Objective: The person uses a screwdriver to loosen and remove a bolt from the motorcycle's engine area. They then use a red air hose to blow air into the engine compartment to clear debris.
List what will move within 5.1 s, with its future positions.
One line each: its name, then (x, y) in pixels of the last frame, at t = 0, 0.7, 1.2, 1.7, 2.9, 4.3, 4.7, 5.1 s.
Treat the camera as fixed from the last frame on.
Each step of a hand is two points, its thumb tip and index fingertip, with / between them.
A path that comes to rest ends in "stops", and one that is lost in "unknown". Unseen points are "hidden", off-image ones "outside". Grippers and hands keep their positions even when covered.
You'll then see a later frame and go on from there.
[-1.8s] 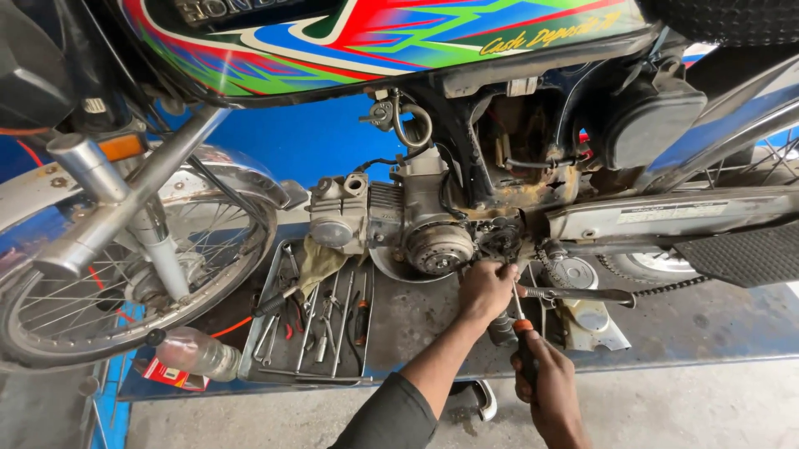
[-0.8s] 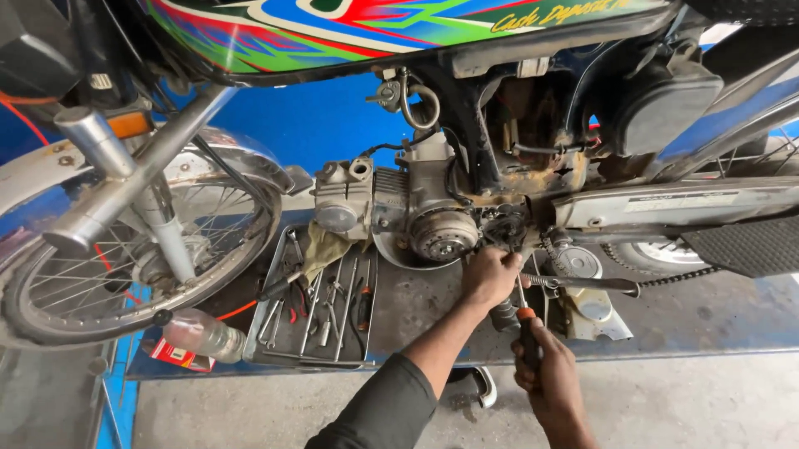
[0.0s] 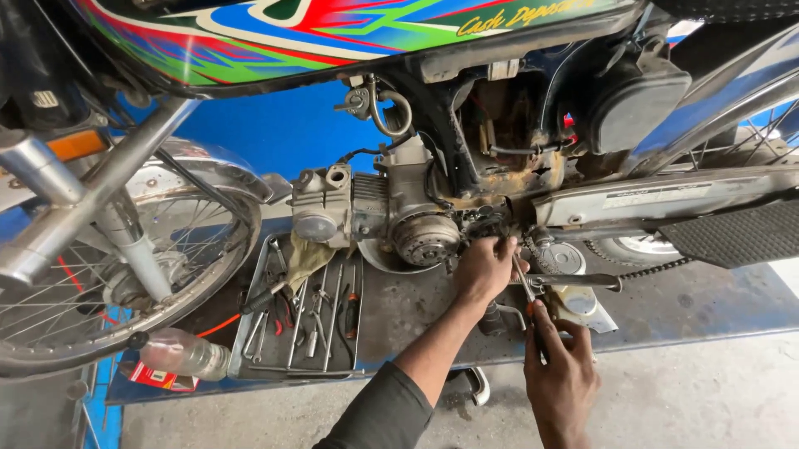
orange and black screwdriver: (533, 307) (514, 313) (518, 314) (530, 296) (516, 309) (526, 287) (527, 287) (531, 301)
left hand: (516, 240)/(519, 253) (500, 243)/(505, 260) (504, 239)/(510, 251) (513, 236)/(508, 255) (510, 244)/(514, 253) (497, 231)/(511, 239) (498, 233)/(512, 240) (509, 236)/(513, 253)
right hand: (529, 329)/(537, 306) (507, 334)/(524, 302) (508, 336)/(522, 302) (544, 305)/(532, 298) (515, 319)/(518, 293) (523, 306)/(525, 284) (519, 311)/(524, 287) (528, 310)/(536, 290)

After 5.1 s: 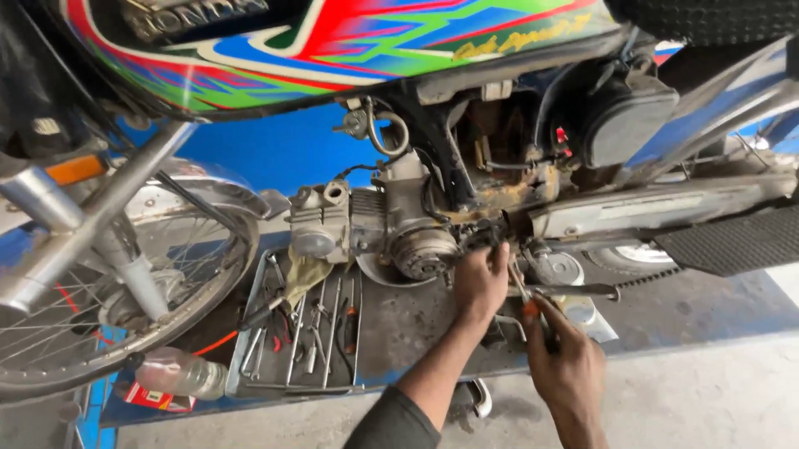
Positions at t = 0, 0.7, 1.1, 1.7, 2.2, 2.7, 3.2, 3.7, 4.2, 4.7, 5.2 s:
left hand: (507, 245)/(511, 261) (511, 238)/(518, 259) (510, 246)/(515, 264) (510, 243)/(516, 261) (523, 246)/(519, 270) (520, 249)/(521, 271) (510, 244)/(519, 261) (514, 251)/(512, 274) (519, 255)/(508, 281) (522, 256)/(514, 283) (527, 260)/(514, 284)
right hand: (528, 319)/(535, 299) (524, 306)/(526, 291) (518, 310)/(522, 295) (521, 307)/(522, 293) (535, 302)/(533, 282) (534, 303)/(532, 279) (516, 314)/(516, 288) (520, 318)/(520, 294) (526, 316)/(523, 293) (529, 318)/(527, 293) (538, 319)/(524, 301)

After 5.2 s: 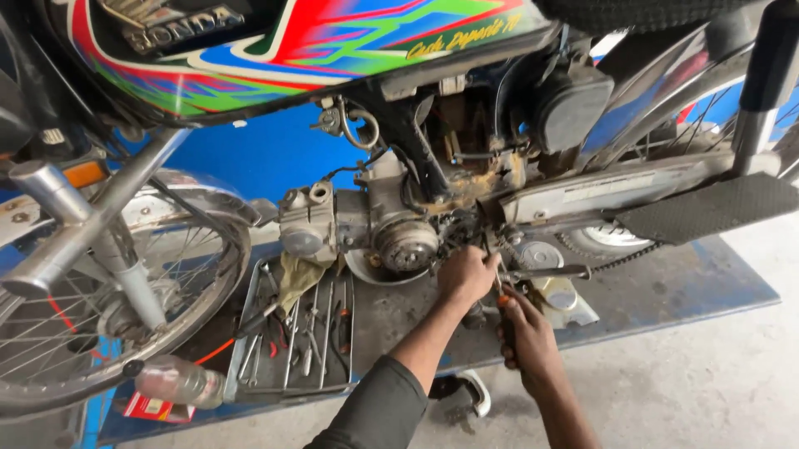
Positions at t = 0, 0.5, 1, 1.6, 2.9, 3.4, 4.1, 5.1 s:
left hand: (502, 246)/(492, 270) (500, 249)/(491, 276) (489, 252)/(483, 271) (490, 252)/(485, 275) (486, 251)/(486, 275) (486, 246)/(480, 270) (498, 264)/(486, 281) (501, 244)/(493, 268)
right hand: (512, 296)/(500, 282) (505, 293)/(500, 277) (499, 301)/(493, 284) (516, 296)/(498, 288) (504, 310)/(502, 281) (502, 307)/(501, 286) (502, 308)/(503, 292) (516, 283)/(503, 294)

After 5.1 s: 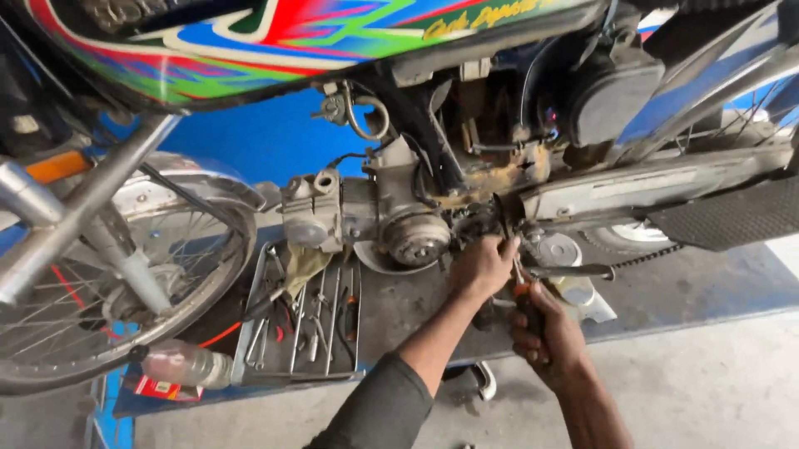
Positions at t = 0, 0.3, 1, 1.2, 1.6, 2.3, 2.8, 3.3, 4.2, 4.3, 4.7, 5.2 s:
orange and black screwdriver: (522, 289) (520, 296) (523, 293) (515, 297) (522, 301) (535, 301) (532, 301) (543, 302) (532, 298) stops
right hand: (531, 284)/(517, 295) (527, 289)/(511, 285) (529, 288)/(518, 301) (516, 294)/(509, 304) (528, 307)/(509, 311) (533, 310)/(537, 299) (530, 315)/(542, 288) (537, 315)/(552, 287) (528, 318)/(541, 286) stops

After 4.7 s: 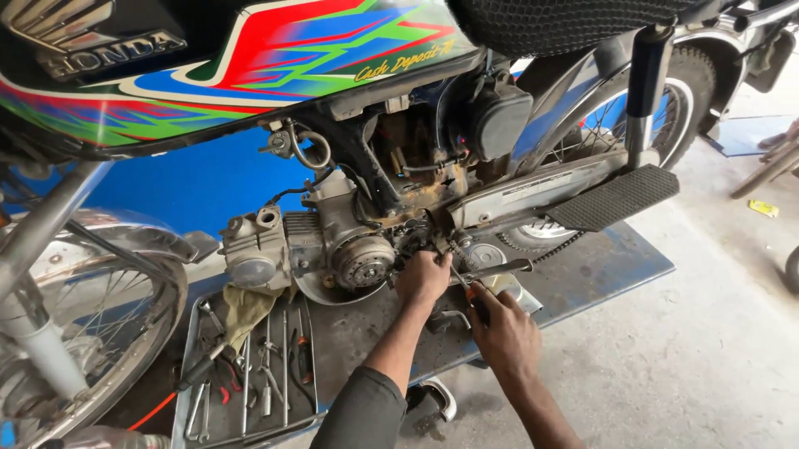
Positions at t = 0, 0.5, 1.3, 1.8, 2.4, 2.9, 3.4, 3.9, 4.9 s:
orange and black screwdriver: (472, 294) (474, 296) (472, 296) (472, 296) (470, 297) (458, 302) (456, 294) (454, 297) (452, 306)
left hand: (453, 253)/(447, 270) (451, 257)/(446, 269) (448, 253)/(445, 275) (449, 257)/(440, 273) (446, 256)/(447, 279) (432, 262)/(430, 275) (427, 257)/(434, 275) (442, 245)/(439, 273) (433, 263)/(435, 272)
right hand: (467, 310)/(476, 282) (472, 308)/(477, 284) (468, 310)/(476, 289) (468, 310)/(476, 291) (467, 305)/(476, 291) (457, 311)/(457, 298) (455, 310)/(458, 285) (453, 313)/(452, 293) (456, 321)/(450, 294)

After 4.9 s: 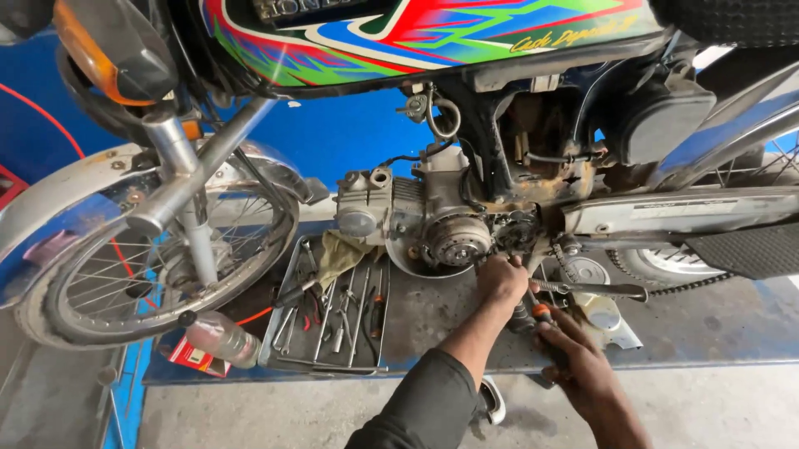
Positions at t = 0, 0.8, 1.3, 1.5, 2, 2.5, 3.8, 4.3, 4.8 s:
orange and black screwdriver: (539, 311) (538, 314) (546, 312) (541, 310) (574, 268) (558, 247) (550, 406) (502, 372) (506, 358)
left hand: (528, 261)/(527, 271) (523, 263)/(524, 269) (525, 257)/(526, 272) (527, 257)/(525, 272) (526, 256)/(538, 283) (535, 261)/(535, 287) (465, 352)/(466, 373) (456, 365)/(460, 376) (458, 357)/(461, 371)
right hand: (540, 326)/(539, 298) (547, 319)/(536, 307) (553, 315)/(538, 310) (551, 316)/(540, 303) (577, 290)/(580, 263) (570, 256)/(556, 250) (562, 421)/(559, 390) (519, 376)/(512, 387) (518, 365)/(514, 372)

